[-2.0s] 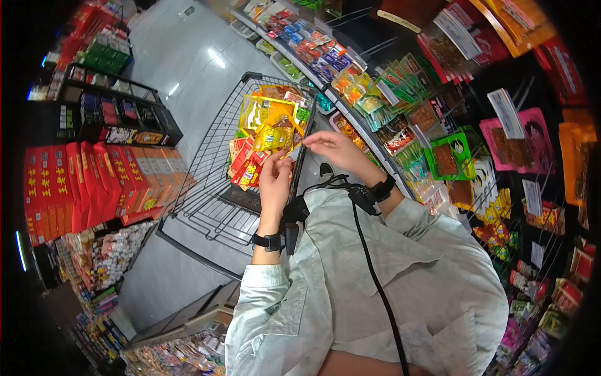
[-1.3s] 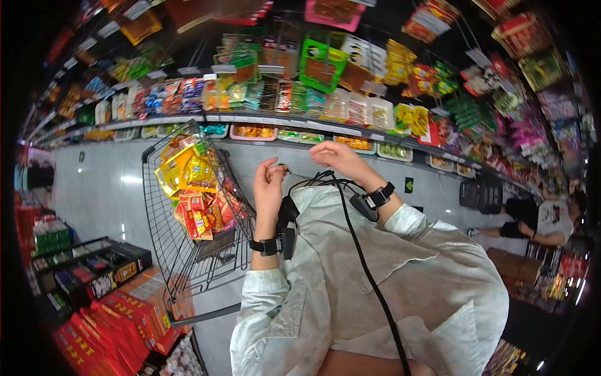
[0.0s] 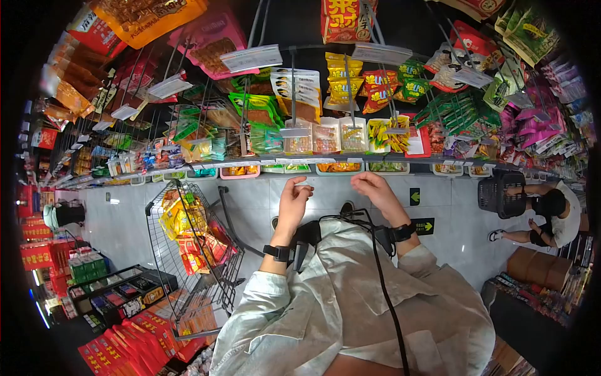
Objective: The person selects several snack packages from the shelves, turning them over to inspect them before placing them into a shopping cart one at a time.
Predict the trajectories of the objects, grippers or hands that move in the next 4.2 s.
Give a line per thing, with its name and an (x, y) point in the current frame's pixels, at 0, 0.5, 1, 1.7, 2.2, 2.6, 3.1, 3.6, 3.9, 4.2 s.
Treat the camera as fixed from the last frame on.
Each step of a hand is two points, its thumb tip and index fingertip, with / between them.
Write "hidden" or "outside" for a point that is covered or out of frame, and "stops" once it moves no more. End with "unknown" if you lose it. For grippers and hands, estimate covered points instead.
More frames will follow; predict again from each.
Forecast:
pink snack pouch with round skewers: (212, 49) (212, 49) (212, 49) (231, 64) (223, 108) (247, 157) (300, 174) (316, 208) (291, 204) (248, 211)
left hand: (307, 189)/(306, 179) (221, 164)/(220, 156) (192, 127)/(192, 120) (206, 78)/(206, 73) (181, 124)/(182, 123) (196, 176)/(198, 173) (255, 201)/(255, 188) (287, 239)/(281, 217) (248, 245)/(243, 229) (194, 257)/(193, 247)
right hand: (358, 180)/(353, 180) (289, 170)/(288, 169) (242, 120)/(245, 111) (239, 69)/(241, 65) (216, 124)/(218, 113) (227, 189)/(230, 175) (296, 207)/(297, 197) (322, 222)/(321, 209) (282, 232)/(284, 210) (221, 248)/(221, 231)

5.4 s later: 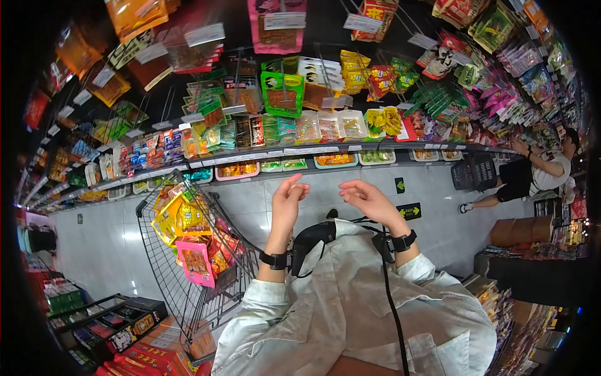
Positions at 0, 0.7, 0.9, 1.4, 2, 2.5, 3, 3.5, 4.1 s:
pink snack pouch with brown slices: (278, 26) (278, 26) (278, 26) (278, 26) (278, 26) (278, 26) (279, 35) (279, 39) (302, 78)
left hand: (298, 185)/(301, 176) (368, 151)/(368, 148) (377, 142)/(376, 140) (336, 128)/(336, 125) (247, 110)/(248, 106) (251, 63)/(244, 58) (263, 48)/(255, 41) (257, 57)/(254, 55) (279, 103)/(276, 99)
right hand: (346, 197)/(341, 188) (411, 158)/(405, 153) (417, 157)/(411, 152) (398, 138)/(392, 134) (317, 91)/(315, 86) (305, 48)/(311, 37) (302, 44)/(300, 40) (306, 58)/(304, 50) (331, 104)/(328, 93)

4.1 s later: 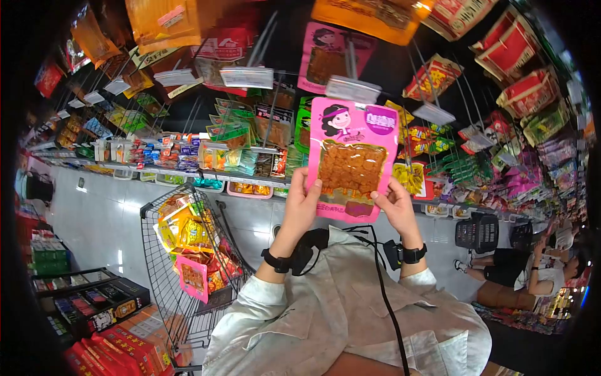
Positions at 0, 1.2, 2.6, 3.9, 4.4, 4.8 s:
pink snack pouch with brown slices: (351, 161) (312, 285) (255, 313) hidden hidden hidden
left hand: (319, 181)/(316, 173) (298, 296)/(291, 283) (310, 283)/(303, 271) (308, 198)/(304, 185) (303, 152)/(300, 142) (315, 120)/(309, 119)
right hand: (373, 196)/(372, 180) (341, 276)/(338, 256) (369, 256)/(364, 247) (365, 195)/(361, 187) (337, 129)/(332, 131) (342, 117)/(335, 122)

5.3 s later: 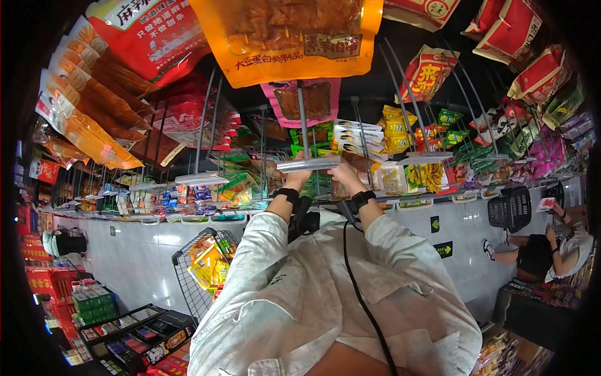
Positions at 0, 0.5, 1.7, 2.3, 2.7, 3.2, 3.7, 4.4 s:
bright green snack packet: (316, 156) (318, 174) (350, 258) (344, 256) (258, 282) (241, 298) stops
left hand: (312, 150)/(308, 155) (301, 175)/(312, 188) (352, 284)/(350, 285) (328, 317)/(325, 315) (253, 362)/(252, 358) (276, 349)/(273, 343) (355, 316)/(356, 309) (410, 287)/(409, 281)
right hand: (326, 154)/(326, 157) (332, 176)/(333, 179) (373, 264)/(372, 260) (359, 278)/(356, 273) (272, 335)/(261, 326) (293, 341)/(287, 334) (399, 308)/(397, 299) (446, 264)/(444, 257)

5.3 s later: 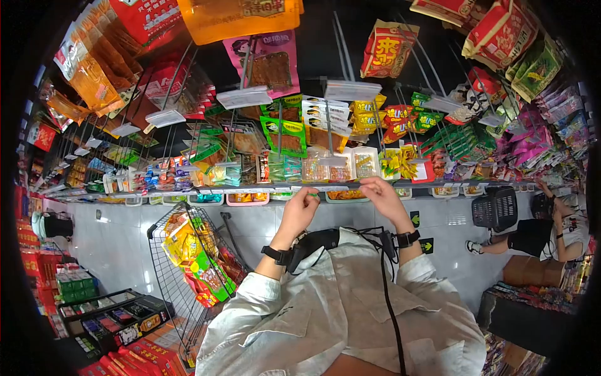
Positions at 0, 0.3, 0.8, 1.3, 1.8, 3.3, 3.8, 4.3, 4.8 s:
white and orange snack packet: (326, 126) (326, 126) (324, 127) (320, 140) (327, 162) (323, 235) (320, 244) (239, 251) (209, 288)
left hand: (317, 199)/(315, 193) (313, 168)/(311, 158) (325, 129)/(317, 118) (314, 138)/(318, 128) (322, 140)/(318, 149) (326, 261)/(319, 260) (303, 285)/(301, 283) (210, 328)/(200, 321) (205, 308)/(193, 302)
right hand: (363, 190)/(361, 184) (348, 153)/(345, 147) (337, 138)/(338, 127) (335, 133)/(337, 130) (345, 144)/(340, 150) (341, 243)/(341, 241) (320, 264)/(320, 261) (219, 309)/(210, 301) (210, 292)/(206, 289)

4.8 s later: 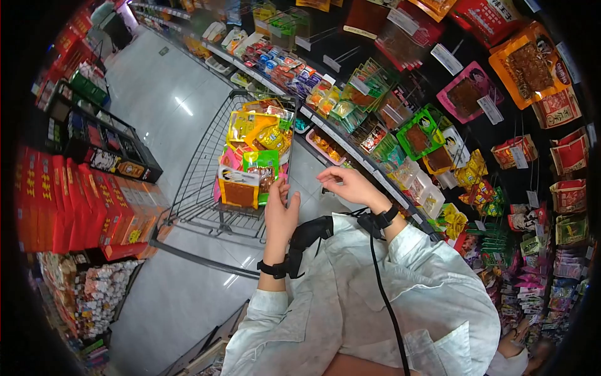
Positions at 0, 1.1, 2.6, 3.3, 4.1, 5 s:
dark green snack packet: (362, 89) (365, 81) (337, 117) (323, 148) (267, 168) (267, 168)
left hand: (295, 194)/(282, 179) (363, 66)/(356, 63) (338, 80)/(340, 95) (326, 110)/(328, 118) (318, 151)/(322, 152) (417, 158)/(416, 158)
right hand: (326, 184)/(320, 178) (378, 84)/(381, 80) (371, 77)/(366, 97) (357, 106)/(357, 116) (362, 152)/(357, 148) (447, 160)/(443, 156)

